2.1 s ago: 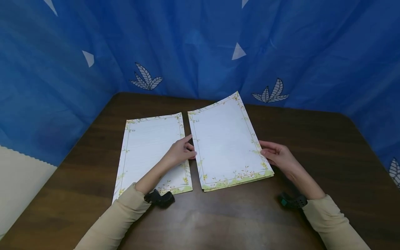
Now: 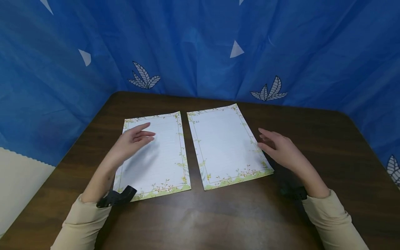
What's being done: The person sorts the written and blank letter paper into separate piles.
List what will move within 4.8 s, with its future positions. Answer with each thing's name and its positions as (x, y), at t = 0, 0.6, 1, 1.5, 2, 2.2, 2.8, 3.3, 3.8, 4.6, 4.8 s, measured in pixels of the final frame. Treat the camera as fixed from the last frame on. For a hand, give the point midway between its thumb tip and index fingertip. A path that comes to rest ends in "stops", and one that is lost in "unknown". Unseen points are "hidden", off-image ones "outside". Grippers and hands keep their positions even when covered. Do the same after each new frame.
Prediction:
floral-bordered letter sheet with writing: (153, 153) (153, 153) (153, 153) (151, 154) (152, 153) (153, 153) (151, 153) (150, 151) (148, 146) (154, 142) hidden
left hand: (150, 131) (123, 140) (123, 140) (120, 136) (126, 139) (126, 139) (116, 140) (118, 156) (116, 153) (120, 147) unknown
right hand: (258, 139) (191, 161) (178, 176) unknown

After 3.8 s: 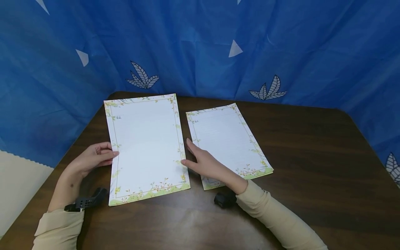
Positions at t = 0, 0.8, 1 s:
right hand: (183, 151) (189, 142) unknown

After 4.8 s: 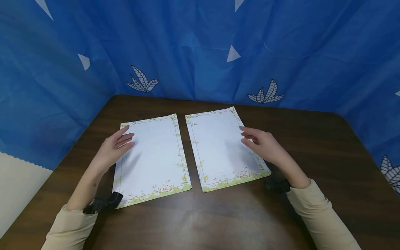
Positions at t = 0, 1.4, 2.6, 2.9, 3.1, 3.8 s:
blank floral-bordered letter sheet: (152, 157) (150, 157) (148, 154) (148, 152) (148, 151) (173, 140)
left hand: (131, 135) (121, 146) (119, 160) (118, 160) (118, 159) (140, 151)
right hand: (241, 136) (179, 169) unknown

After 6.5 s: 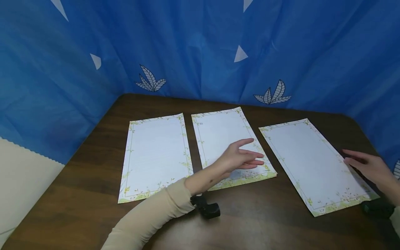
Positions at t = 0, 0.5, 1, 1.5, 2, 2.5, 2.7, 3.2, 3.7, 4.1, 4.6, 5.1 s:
blank floral-bordered letter sheet: (157, 155) (157, 155) (157, 155) (157, 155) (157, 155) (158, 155) (157, 156) (157, 155) (156, 152) (155, 150) (154, 148) (164, 139)
left hand: (257, 148) (179, 122) (121, 128) (116, 134) (117, 136) (117, 137) (119, 139) (125, 145) (126, 149) (125, 148) (121, 145) (131, 138)
right hand: (350, 154) (329, 128) (240, 118) (194, 129) (177, 152) (179, 164) stops

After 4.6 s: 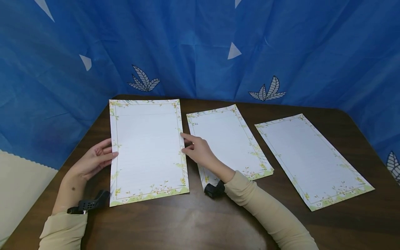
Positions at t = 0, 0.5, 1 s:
blank floral-bordered letter sheet: (148, 150) (158, 141) (199, 128)
left hand: (115, 147) (125, 140) (164, 124)
right hand: (180, 141) (192, 130) (229, 119)

